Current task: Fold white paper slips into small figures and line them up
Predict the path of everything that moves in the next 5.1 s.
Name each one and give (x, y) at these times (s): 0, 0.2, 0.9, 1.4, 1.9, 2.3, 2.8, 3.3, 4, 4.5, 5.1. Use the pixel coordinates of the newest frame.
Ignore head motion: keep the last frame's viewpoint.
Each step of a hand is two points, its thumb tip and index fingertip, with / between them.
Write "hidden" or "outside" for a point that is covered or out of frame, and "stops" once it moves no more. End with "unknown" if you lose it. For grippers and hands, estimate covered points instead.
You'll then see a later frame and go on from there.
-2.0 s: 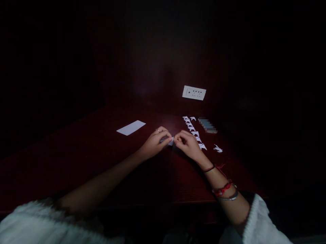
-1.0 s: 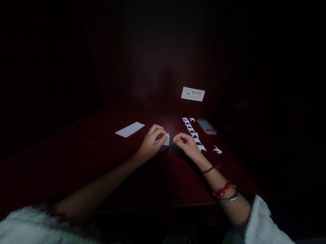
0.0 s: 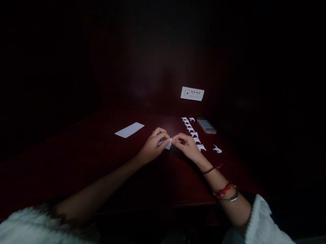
white folded paper triangle: (168, 144) (168, 145) (169, 146) (171, 145) (167, 141) (172, 145) (171, 145) (166, 141) (170, 144) (171, 145) (161, 137)
left hand: (169, 140)/(170, 142) (169, 140)/(171, 141) (170, 138)/(171, 142) (170, 141)/(170, 142) (164, 134)/(164, 136) (168, 138)/(169, 140) (169, 141)/(170, 142) (163, 135)/(164, 137) (169, 140)/(171, 142) (169, 141)/(171, 142) (158, 130)/(159, 131)
right hand: (173, 142)/(172, 143) (173, 142)/(172, 143) (174, 141)/(173, 142) (176, 140)/(174, 143) (181, 136)/(180, 139) (177, 139)/(175, 141) (176, 143)/(175, 145) (181, 141)/(179, 142) (176, 144)/(174, 146) (176, 145)/(176, 148) (186, 139)/(184, 140)

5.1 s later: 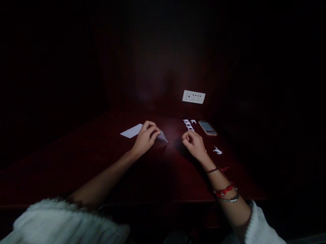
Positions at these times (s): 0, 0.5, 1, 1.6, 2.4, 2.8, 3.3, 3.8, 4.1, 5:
white folded paper triangle: (162, 137) (170, 145) (170, 146) (169, 142) (170, 149) (170, 149) (170, 149) (170, 149) (166, 147) (165, 145)
left hand: (159, 131)/(161, 132) (169, 144)/(171, 146) (170, 143)/(171, 145) (165, 138)/(166, 138) (187, 147)/(188, 142) (211, 146)/(211, 144) (209, 147)/(208, 147) (165, 137)/(164, 135) (165, 147)/(163, 142) (162, 142)/(162, 138)
right hand: (185, 140)/(183, 141) (177, 144)/(175, 147) (174, 146)/(173, 148) (179, 143)/(179, 144) (199, 137)/(197, 138) (221, 146)/(218, 147) (220, 143)/(220, 145) (182, 144)/(181, 145) (171, 143)/(168, 136) (173, 141)/(171, 140)

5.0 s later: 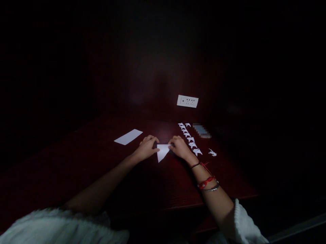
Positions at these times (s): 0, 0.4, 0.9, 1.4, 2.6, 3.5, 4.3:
white folded paper triangle: (162, 152) (163, 151) (163, 153) (167, 153) (165, 161) (160, 150) (163, 155)
left hand: (159, 149)/(159, 144) (160, 151)/(160, 151) (159, 152)/(161, 152) (158, 150)/(157, 147) (161, 153)/(161, 152) (155, 141)/(156, 142) (158, 150)/(157, 150)
right hand: (169, 146)/(168, 146) (175, 147)/(168, 149) (169, 151)/(166, 148) (170, 154)/(172, 155) (168, 153)/(166, 154) (174, 144)/(172, 144) (172, 148)/(171, 149)

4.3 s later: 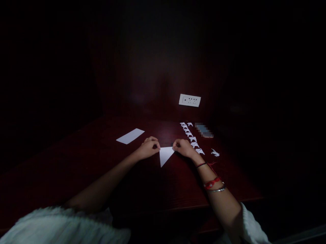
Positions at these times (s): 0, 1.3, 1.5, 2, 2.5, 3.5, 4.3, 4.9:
white folded paper triangle: (165, 155) (174, 155) stops
left hand: (160, 149)/(160, 149) (162, 157)/(168, 157) (162, 157)/(168, 157) (161, 160)/(167, 158) (167, 155)/(168, 150) (166, 154)/(170, 151) (161, 152)/(164, 147) (167, 153)/(171, 152)
right hand: (175, 148)/(173, 149) (176, 150)/(173, 149) (175, 150)/(171, 149) (175, 152)/(169, 153) stops

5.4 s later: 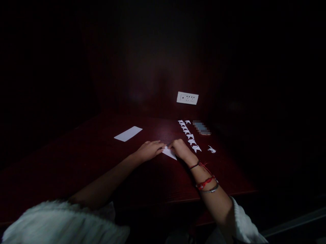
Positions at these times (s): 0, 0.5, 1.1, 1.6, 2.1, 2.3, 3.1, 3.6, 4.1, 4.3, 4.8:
white folded paper triangle: (169, 152) (169, 152) (169, 153) (169, 152) (170, 152) (169, 152) (167, 150) (165, 144) (163, 139) (165, 144) (165, 149)
left hand: (164, 150)/(166, 147) (163, 151)/(167, 147) (163, 151)/(167, 148) (163, 150)/(166, 149) (165, 149)/(167, 144) (165, 150)/(167, 145) (163, 142)/(164, 143) (158, 136)/(159, 138) (157, 136)/(157, 139) (160, 146)/(158, 147) (162, 150)/(164, 149)
right hand: (173, 149)/(169, 149) (173, 148)/(171, 149) (173, 149)/(170, 149) (174, 146)/(171, 147) (170, 149)/(169, 147) (170, 149)/(169, 149) (167, 143)/(166, 143) (172, 141)/(171, 143) (171, 142)/(171, 143) (173, 140)/(173, 140) (170, 147)/(169, 147)

